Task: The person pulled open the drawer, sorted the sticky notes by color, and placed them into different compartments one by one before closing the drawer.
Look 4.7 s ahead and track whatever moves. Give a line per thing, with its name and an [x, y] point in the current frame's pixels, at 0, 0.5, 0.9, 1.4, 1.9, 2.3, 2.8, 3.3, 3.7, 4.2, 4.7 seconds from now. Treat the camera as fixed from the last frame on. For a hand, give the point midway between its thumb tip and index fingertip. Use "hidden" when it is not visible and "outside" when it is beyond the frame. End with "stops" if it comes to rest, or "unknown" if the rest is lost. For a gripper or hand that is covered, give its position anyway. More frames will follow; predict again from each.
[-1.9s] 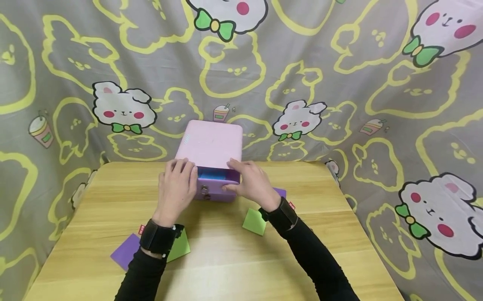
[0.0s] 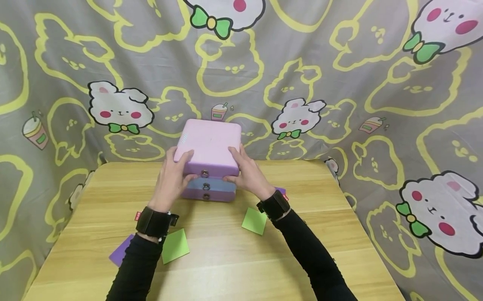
right hand: [225, 164] [226, 162] [226, 162] [225, 163] [227, 164] [216, 175] [205, 200] [205, 200] [204, 202] [202, 208] [200, 216]

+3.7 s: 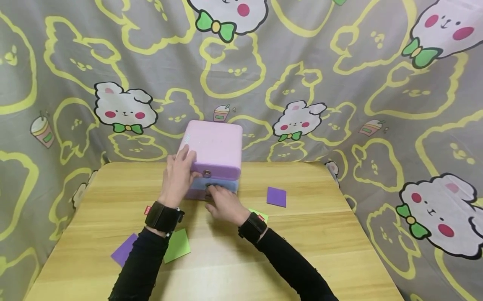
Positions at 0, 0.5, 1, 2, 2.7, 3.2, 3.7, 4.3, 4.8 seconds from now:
blue plastic drawer: [213, 184] [213, 189] [212, 193] [212, 199] stops
right hand: [206, 202] [204, 208] [202, 215] [201, 227] [199, 229] [200, 230] [210, 222] [243, 211] [252, 216]

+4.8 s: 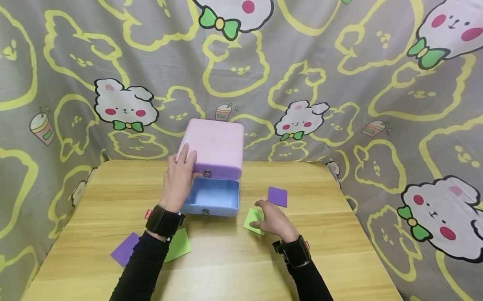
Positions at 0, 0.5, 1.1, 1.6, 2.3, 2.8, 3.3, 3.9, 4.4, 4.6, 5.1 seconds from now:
green sticky note pad: [255, 221] [255, 220] [256, 221] [255, 226] [258, 199] [246, 190] [231, 188] [222, 191] [219, 195] stops
right hand: [253, 216] [256, 226] [257, 227] [258, 223] [264, 198] [252, 192] [238, 190] [226, 190] [222, 193] stops

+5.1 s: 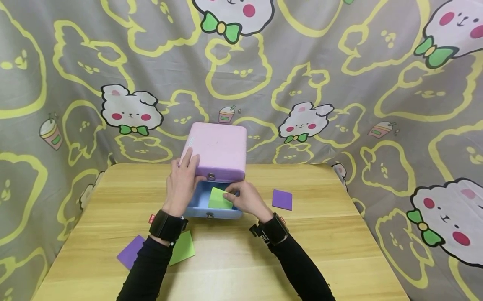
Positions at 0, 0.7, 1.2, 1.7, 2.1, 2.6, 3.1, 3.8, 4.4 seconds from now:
right hand: [223, 197] [222, 198] [225, 195] [205, 227] [190, 252] [181, 260] [179, 258] [177, 251] [184, 252]

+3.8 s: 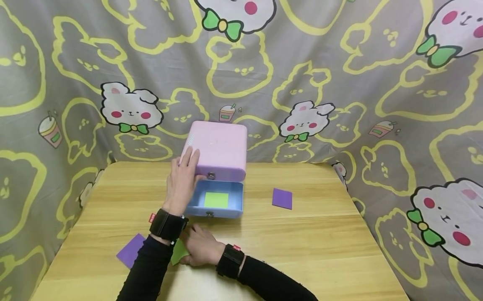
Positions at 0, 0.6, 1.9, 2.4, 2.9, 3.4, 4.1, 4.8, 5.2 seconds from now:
green sticky note pad: [180, 250] [182, 250] [182, 251] [188, 250] [195, 244] [203, 226] [211, 192] [210, 198] [212, 200]
right hand: [177, 250] [184, 250] [178, 251] [188, 247] [194, 241] [203, 222] [213, 189] [210, 195] [210, 199]

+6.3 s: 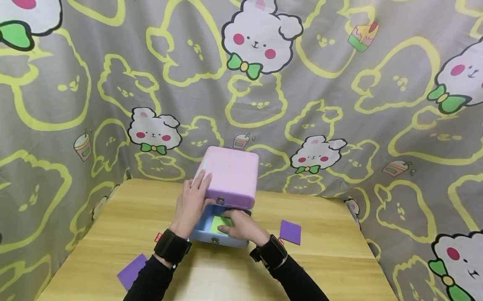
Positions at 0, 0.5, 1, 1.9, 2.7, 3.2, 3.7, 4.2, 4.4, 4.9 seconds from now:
blue plastic drawer: [219, 231] [219, 231] [219, 231] [219, 231] [221, 225] [223, 220] [223, 218] [224, 214] stops
right hand: [219, 225] [218, 225] [219, 224] [238, 215] [236, 212] [237, 207] [239, 202] stops

